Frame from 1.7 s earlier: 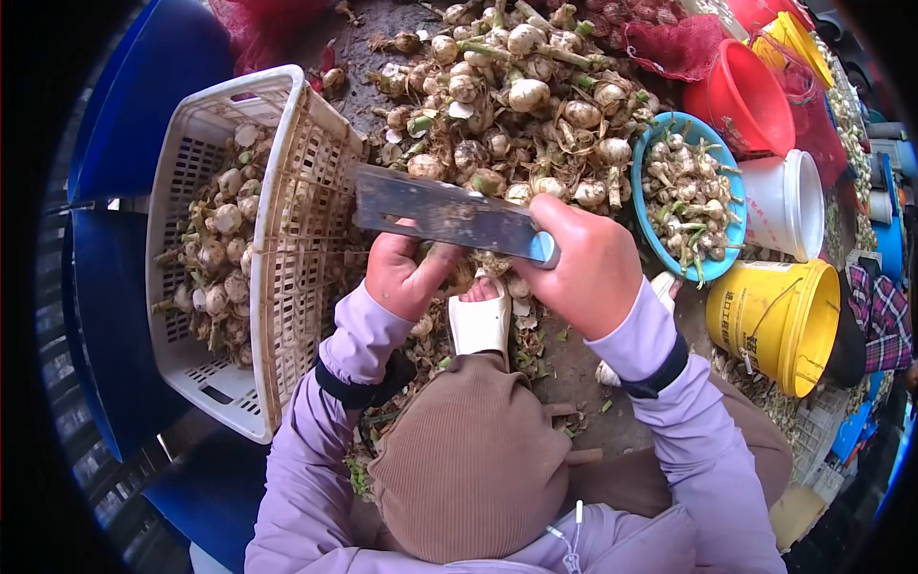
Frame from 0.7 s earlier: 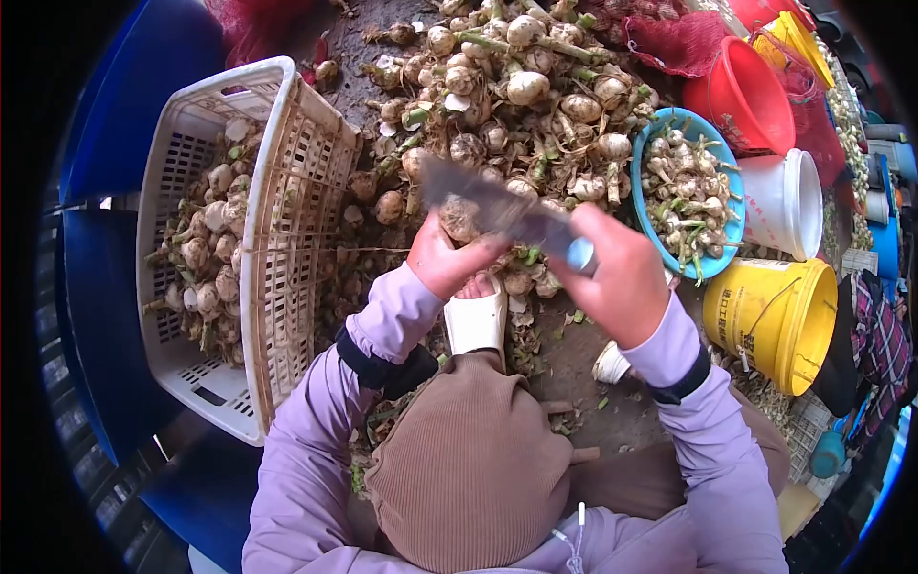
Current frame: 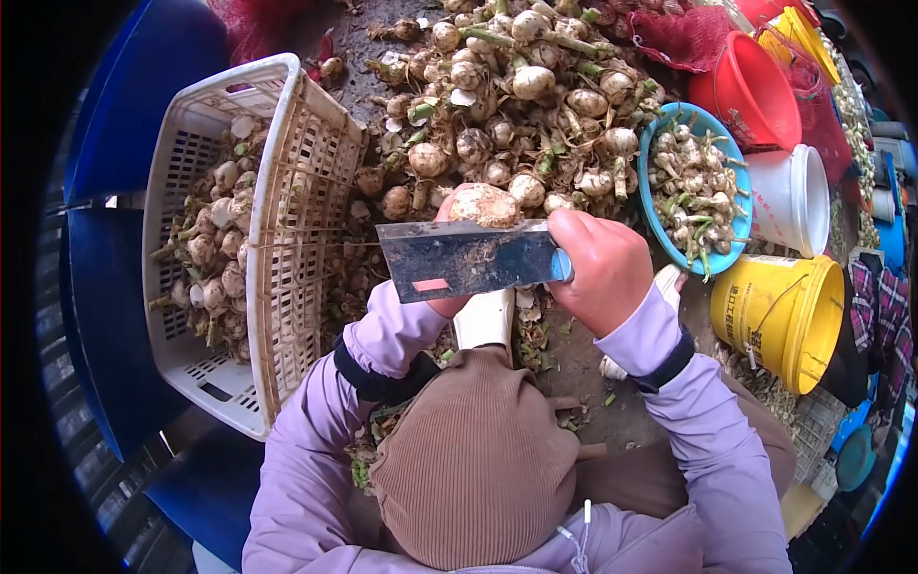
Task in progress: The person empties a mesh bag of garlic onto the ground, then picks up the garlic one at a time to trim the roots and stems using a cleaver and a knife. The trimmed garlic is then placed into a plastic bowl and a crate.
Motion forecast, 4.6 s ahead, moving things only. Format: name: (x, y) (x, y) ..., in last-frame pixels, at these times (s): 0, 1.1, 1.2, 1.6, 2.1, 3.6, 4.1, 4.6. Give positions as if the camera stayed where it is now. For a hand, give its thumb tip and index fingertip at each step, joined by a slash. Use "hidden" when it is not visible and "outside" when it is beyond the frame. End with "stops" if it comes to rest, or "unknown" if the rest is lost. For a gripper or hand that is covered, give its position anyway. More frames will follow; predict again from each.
cleaver: (468, 258) (549, 172) (453, 207) (558, 132) (592, 169) (553, 175) (552, 127) (554, 183)
garlic bulb: (482, 210) (457, 227) (484, 228) (434, 206) (406, 234) hidden hidden hidden
garlic bulb: hidden hidden hidden hidden hidden (458, 240) (452, 219) (404, 241)
left hand: (505, 257)/(473, 189) (498, 270)/(468, 202) (523, 277)/(507, 188) (472, 199)/(477, 174) (437, 239)/(440, 212) (495, 284)/(470, 201) (485, 239)/(481, 167) (428, 258)/(432, 205)
right hand: (546, 258)/(557, 236) (563, 233)/(590, 218) (497, 252)/(530, 224) (523, 206)/(529, 212) (594, 213)/(615, 217) (600, 215)/(610, 200) (514, 201)/(518, 214) (575, 233)/(596, 236)

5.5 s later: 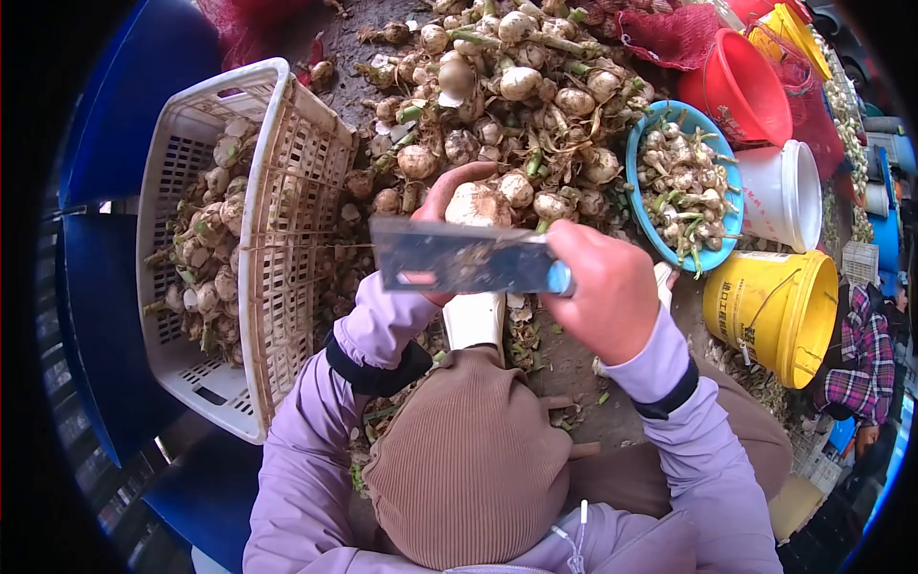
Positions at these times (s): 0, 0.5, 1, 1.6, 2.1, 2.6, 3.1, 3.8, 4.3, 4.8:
cleaver: (463, 258) (476, 261) (565, 180) (631, 128) (517, 196) (632, 123) (493, 207) (477, 252) (595, 127) (446, 220)
garlic bulb: (478, 210) (471, 217) (434, 258) (528, 195) (415, 240) hidden hidden hidden hidden hidden
garlic bulb: hidden hidden hidden hidden hidden (592, 152) (491, 176) (470, 200) (529, 197) (445, 239)
left hand: (516, 247)/(492, 175) (504, 274)/(490, 194) (471, 297)/(457, 224) (463, 247)/(433, 153) (435, 248)/(445, 215) (390, 212)/(397, 159) (495, 230)/(495, 187) (497, 284)/(458, 175) (492, 282)/(453, 157) (465, 240)/(469, 220)
right hand: (544, 276)/(555, 250) (558, 254)/(562, 233) (592, 212)/(601, 202) (529, 197)/(526, 194) (558, 233)/(574, 226) (588, 162)/(603, 158) (552, 243)/(573, 224) (553, 240)/(565, 228) (534, 208)/(542, 201) (529, 255)/(548, 236)

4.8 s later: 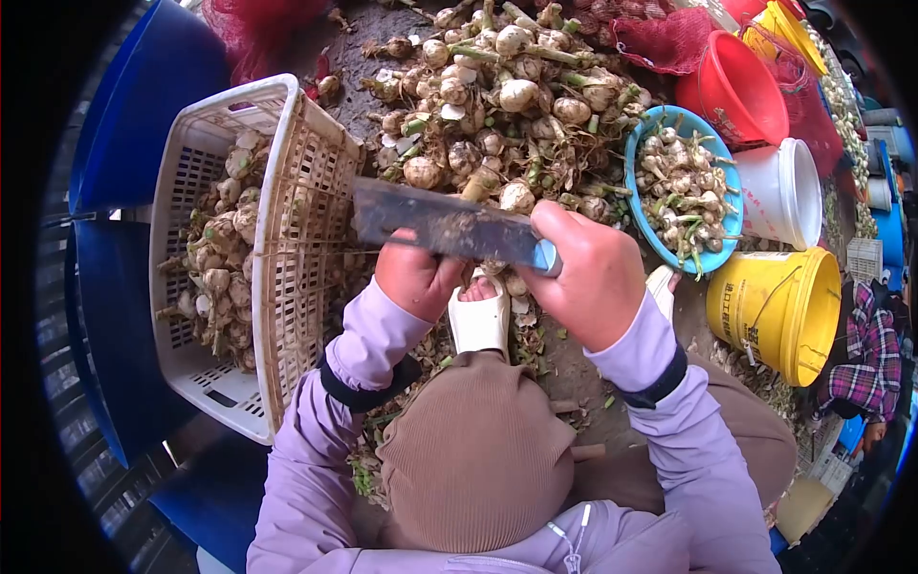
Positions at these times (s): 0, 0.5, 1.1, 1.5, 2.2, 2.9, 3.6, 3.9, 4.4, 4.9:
cleaver: (448, 225) (482, 65) (573, 205) (472, 270) (442, 198) (488, 215) (591, 165) (481, 251) (477, 270) (568, 188)
garlic bulb: (448, 244) (190, 263) hidden hidden hidden hidden hidden hidden hidden hidden
garlic bulb: (519, 96) (514, 92) (466, 201) (478, 223) (468, 239) (428, 252) hidden hidden hidden hidden
garlic bulb with green stem: (552, 212) (552, 212) (552, 212) (552, 212) hidden hidden (526, 201) (469, 206) (477, 221) (418, 249)
left hand: (466, 244)/(469, 226) (197, 263)/(153, 222) (497, 244)/(474, 179) (500, 277)/(492, 216) (488, 290)/(470, 202) (444, 266)/(441, 237) (510, 268)/(485, 203) (499, 252)/(483, 199) (503, 284)/(495, 220) (449, 303)/(421, 212)
right hand: (525, 256)/(542, 238) (520, 109)/(527, 92) (525, 238)/(550, 231) (547, 273)/(552, 251) (484, 262)/(513, 227) (533, 250)/(553, 241) (536, 224)/(558, 228) (550, 264)/(570, 246) (541, 266)/(555, 255) (588, 228)/(603, 221)

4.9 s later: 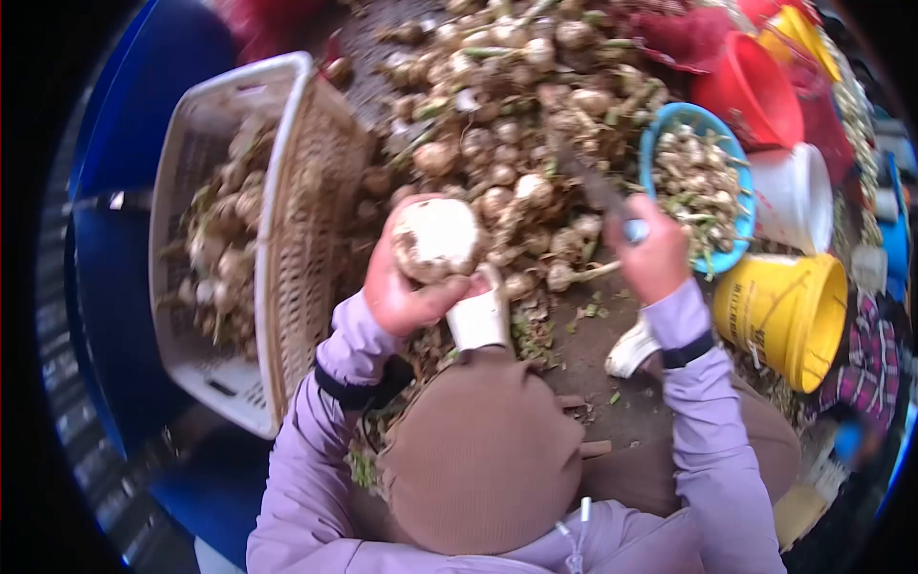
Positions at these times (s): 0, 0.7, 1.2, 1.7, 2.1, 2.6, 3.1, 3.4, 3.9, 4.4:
cleaver: (591, 181) (508, 200) (570, 160) (519, 213) (469, 261) (482, 272) (627, 120) (518, 192) (603, 223) (631, 160)
garlic bulb with green stem: (436, 238) (442, 219) (227, 243) (256, 226) stops
garlic bulb: (534, 191) (534, 191) (534, 191) (498, 210) (487, 211) (488, 222) (545, 198) (432, 210) (340, 236) hidden
left hand: (470, 296)/(442, 199) (470, 218)/(475, 199) (260, 245)/(230, 207) (515, 250)/(495, 191) (538, 257)/(519, 191) (502, 295)/(491, 228) (498, 289)/(469, 164) (445, 210)/(453, 193) (365, 230)/(353, 174) (373, 239)/(363, 181)
right hand: (610, 223)/(624, 217) (546, 250)/(571, 234) (559, 215)/(587, 214) (508, 230)/(533, 218) (550, 281)/(559, 255) (554, 268)/(566, 249) (538, 205)/(545, 197) (544, 239)/(571, 231) (580, 262)/(603, 263) (602, 218)/(611, 218)

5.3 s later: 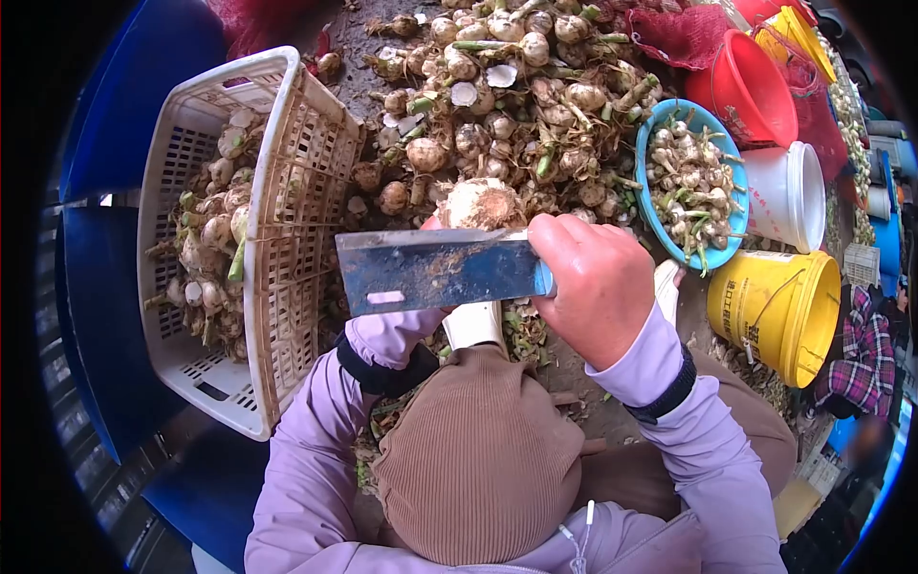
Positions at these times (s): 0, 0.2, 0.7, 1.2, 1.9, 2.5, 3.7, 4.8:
cleaver: (439, 268) (457, 266) (465, 219) (466, 221) (546, 237) (578, 158) (612, 117) (579, 211)
garlic bulb: (482, 208) (485, 208) (499, 228) (443, 232) (196, 271) hidden hidden hidden
garlic bulb: hidden hidden hidden hidden (560, 275) (517, 204) (532, 198) (325, 232)
left hand: (472, 281)/(467, 231) (438, 242)/(466, 217) (515, 293)/(518, 231) (465, 226)/(475, 212) (283, 234)/(251, 181) (535, 258)/(513, 179) (501, 294)/(477, 166) (333, 224)/(331, 188)
right hand: (541, 263)/(545, 246) (545, 253)/(554, 239) (520, 255)/(548, 228) (540, 253)/(563, 240) (554, 278)/(568, 267) (558, 238)/(578, 227) (536, 217)/(549, 209) (568, 245)/(588, 247)

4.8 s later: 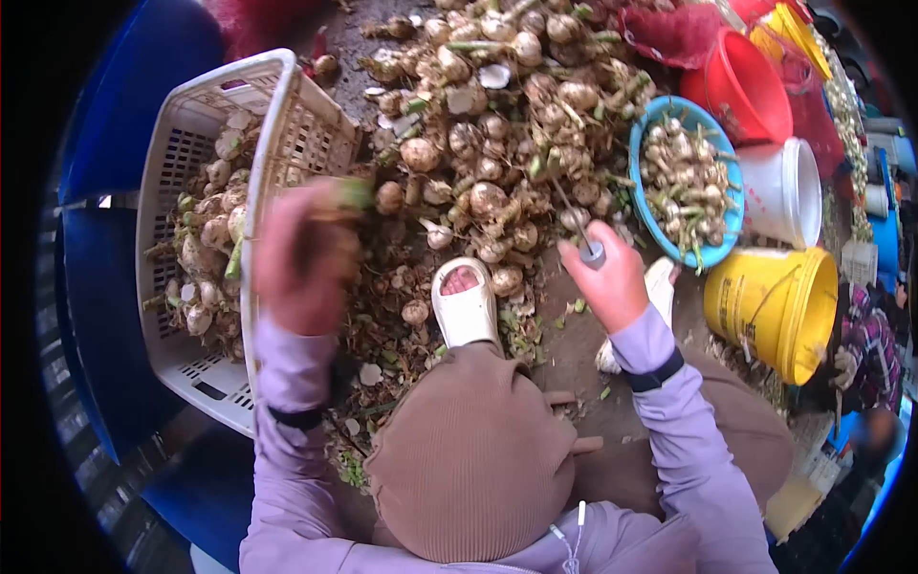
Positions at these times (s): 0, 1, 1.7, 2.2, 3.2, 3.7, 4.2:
cleaver: (571, 208) (552, 218) (461, 247) (499, 165) (574, 207) (604, 151) (444, 264)
garlic bulb: hidden (484, 173) (468, 200) (475, 228) (272, 257) hidden hidden
garlic bulb: hidden hidden hidden hidden hidden (509, 220) (456, 205)
left hand: (327, 222)/(324, 186) (469, 194)/(488, 172) (490, 257)/(458, 170) (493, 280)/(472, 181) (293, 251)/(275, 202) (440, 283)/(436, 241) (424, 263)/(467, 196)
right hand: (560, 242)/(581, 243) (548, 280)/(563, 275) (548, 252)/(555, 235) (509, 250)/(545, 228) (553, 245)/(578, 247) (565, 206)/(572, 205) (535, 273)/(543, 255)

